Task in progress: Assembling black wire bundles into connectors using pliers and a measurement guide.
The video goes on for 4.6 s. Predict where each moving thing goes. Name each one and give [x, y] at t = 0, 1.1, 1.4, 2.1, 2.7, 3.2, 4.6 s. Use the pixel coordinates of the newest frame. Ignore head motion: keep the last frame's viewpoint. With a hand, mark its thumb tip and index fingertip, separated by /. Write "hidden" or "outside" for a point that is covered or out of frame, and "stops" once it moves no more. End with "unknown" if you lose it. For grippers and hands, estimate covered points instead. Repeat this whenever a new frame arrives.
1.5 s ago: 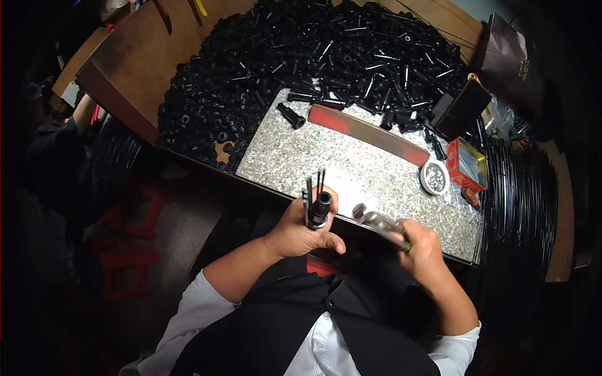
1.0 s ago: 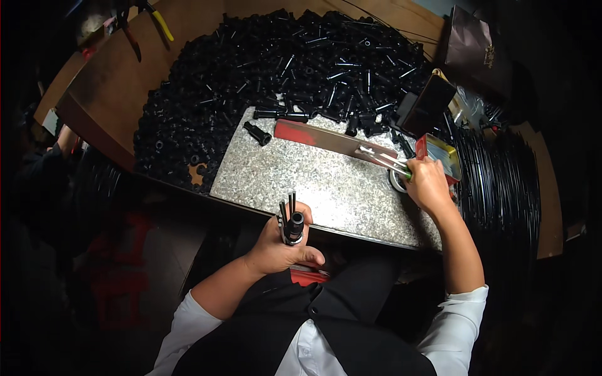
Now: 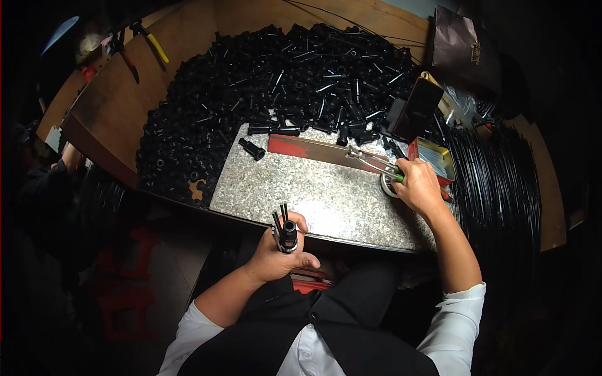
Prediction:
green-handled end-cutting pliers: [378, 164] [349, 241] [344, 245] [294, 289] [302, 236] [309, 256] [316, 259]
bundle of black wire ribs with connector: [286, 236] [304, 237] [305, 237] [292, 238] [242, 230] [254, 233] [259, 238]
left hand: [319, 265]/[301, 230] [329, 271]/[314, 222] [328, 266]/[314, 220] [318, 262]/[306, 223] [268, 260]/[285, 223] [278, 270]/[298, 230] [289, 276]/[299, 238]
right hand: [397, 180]/[403, 175] [316, 255]/[316, 242] [317, 256]/[316, 240] [297, 261]/[305, 244] [326, 261]/[318, 223] [348, 265]/[322, 236] [357, 269]/[329, 243]

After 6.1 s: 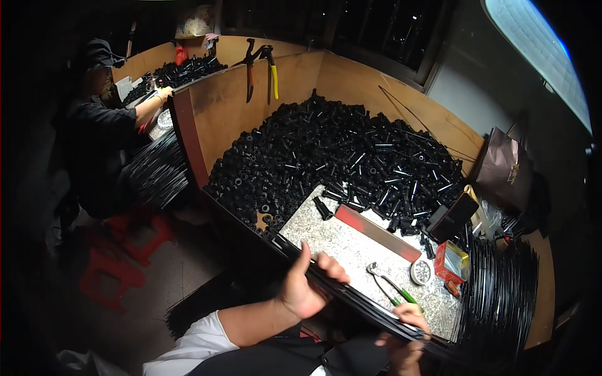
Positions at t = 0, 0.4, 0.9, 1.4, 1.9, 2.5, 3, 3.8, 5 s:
bundle of black wire ribs with connector: [353, 299] [390, 324] [362, 307] [380, 313] [381, 307] [385, 299] [385, 299] [375, 281] [371, 280]
black plastic ring connector: hidden hidden hidden hidden hidden hidden hidden [365, 223] [388, 243]
left hand: [303, 238]/[324, 263] [361, 326]/[372, 291] [391, 283]/[394, 270] [400, 304]/[400, 296] [404, 291]/[406, 287] [298, 207]/[307, 202] [275, 193]/[282, 182] [360, 226]/[370, 213] [381, 249]/[392, 237]
right hand: [408, 335]/[405, 306] [358, 327]/[361, 326] [325, 330]/[332, 327] [383, 315]/[395, 304] [386, 309]/[400, 297] [402, 284]/[412, 275] [398, 287]/[408, 276] [379, 270]/[384, 252] [374, 267]/[377, 253]

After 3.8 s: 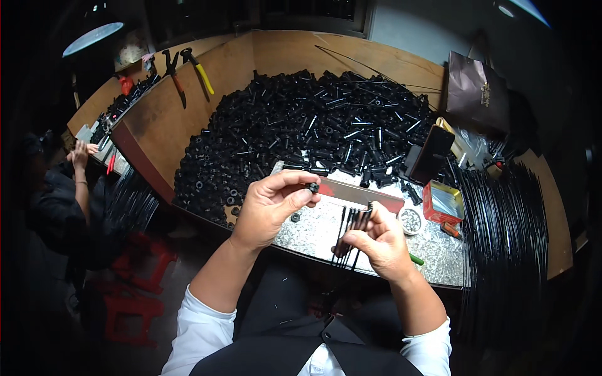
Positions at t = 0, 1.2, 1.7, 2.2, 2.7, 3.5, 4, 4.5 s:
bundle of black wire ribs with connector: [346, 246] [341, 247] [340, 250] [339, 250] [341, 251] [330, 250] [323, 256] [322, 248]
black plastic ring connector: [313, 188] [339, 203] [347, 214] [343, 213] [346, 217] [330, 203] [325, 222] [322, 226]
left hand: [308, 193]/[316, 176] [334, 212]/[342, 195] [332, 220]/[340, 209] [330, 217]/[341, 206] [336, 224]/[350, 207] [334, 218]/[334, 196] [325, 239]/[334, 213] [332, 225]/[331, 216]
right hand: [347, 233]/[349, 213] [338, 232]/[339, 215] [340, 237]/[336, 233] [338, 237]/[331, 235] [344, 243]/[328, 241] [327, 234]/[341, 238] [321, 244]/[332, 249] [320, 245]/[335, 241]

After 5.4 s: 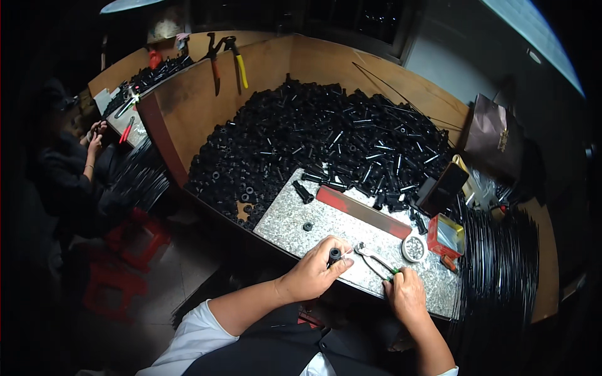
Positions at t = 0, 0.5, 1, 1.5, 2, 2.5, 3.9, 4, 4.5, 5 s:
green-handled end-cutting pliers: [380, 267] [399, 264] [377, 272] [361, 296] [359, 298] [359, 301] [413, 234] [411, 234] [400, 233] [407, 228]
bundle of black wire ribs with connector: [331, 263] [326, 270] [329, 270] [320, 279] [320, 282] [324, 286] [300, 259] [296, 257] [268, 252] [257, 247]
black plastic ring connector: [335, 253] [328, 260] [330, 264] [320, 274] [319, 276] [324, 282] [296, 249] [291, 246] [242, 230] [223, 223]
left hand: [349, 261]/[343, 256] [349, 267]/[338, 258] [357, 283]/[344, 249] [343, 306]/[339, 273] [340, 312]/[336, 284] [340, 318]/[341, 286] [291, 255]/[320, 241] [276, 247]/[315, 238] [202, 218]/[265, 216] [185, 211]/[240, 211]
right hand: [387, 284]/[398, 281] [396, 286]/[407, 287] [398, 276]/[405, 267] [374, 318]/[383, 309] [369, 324]/[376, 305] [376, 325]/[375, 295] [426, 250]/[429, 243] [424, 250]/[428, 243] [420, 247]/[422, 243] [421, 245]/[426, 242]

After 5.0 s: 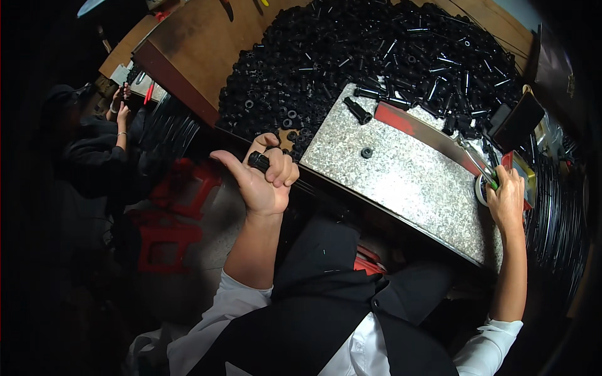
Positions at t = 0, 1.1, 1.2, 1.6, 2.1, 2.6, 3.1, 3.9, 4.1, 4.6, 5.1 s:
green-handled end-cutting pliers: [480, 163] [440, 191] [439, 192] [438, 192] [436, 193] [433, 193] [443, 194] [449, 246] [457, 237] [458, 215] [391, 237]
bundle of black wire ribs with connector: [301, 184] [306, 187] [307, 187] [308, 190] [305, 191] [305, 193] [313, 193] [389, 243] [387, 244] [385, 249] hidden
black plastic ring connector: [255, 160] [246, 157] [244, 156] [246, 155] [245, 154] [246, 156] [254, 158] [388, 235] [387, 236] [385, 243] hidden
left hand: [206, 156]/[275, 142] [200, 147]/[265, 138] [200, 146]/[262, 137] [204, 143]/[264, 139] [212, 136]/[263, 134] [212, 137]/[266, 133] [204, 139]/[280, 128] [390, 276]/[396, 203] [392, 276]/[397, 204] [388, 277]/[396, 214] [370, 267]/[381, 193]
right hand: [493, 186]/[499, 184] [399, 221]/[400, 227] [398, 221]/[399, 227] [397, 224]/[398, 227] [397, 224]/[396, 230] [395, 223]/[395, 230] [398, 225]/[397, 229] [405, 240]/[404, 234] [404, 240]/[403, 235] [406, 227]/[412, 224] [387, 243]/[393, 230]

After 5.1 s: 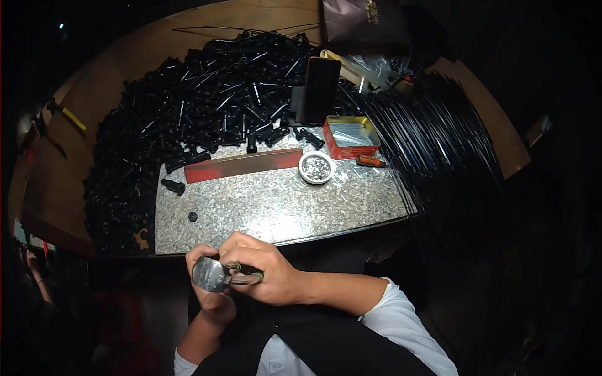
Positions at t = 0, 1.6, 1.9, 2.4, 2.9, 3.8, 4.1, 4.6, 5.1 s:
green-handled end-cutting pliers: [226, 274] [264, 279] [229, 232] [257, 272] [261, 267] [263, 274] [261, 278] [263, 272] [275, 197]
bundle of black wire ribs with connector: hidden [219, 286] [206, 287] [201, 284] [214, 282] [209, 282] [219, 284] [207, 280] [85, 321]
black plastic ring connector: hidden [215, 282] [200, 281] [196, 279] [209, 277] [204, 276] [215, 279] [201, 275] hidden
left hand: [207, 307]/[208, 244] [245, 297]/[214, 246] [245, 301]/[204, 246] [240, 303]/[205, 246] [255, 290]/[217, 248] [250, 301]/[213, 247] [257, 284]/[223, 254] [236, 273]/[200, 242] unknown
right hand: [228, 279]/[222, 269] [236, 281]/[226, 272] [234, 284]/[234, 265] [289, 271]/[251, 250] [293, 254]/[257, 242] [302, 270]/[260, 251] [299, 275]/[261, 255] [300, 272]/[261, 248] [290, 213]/[281, 179]

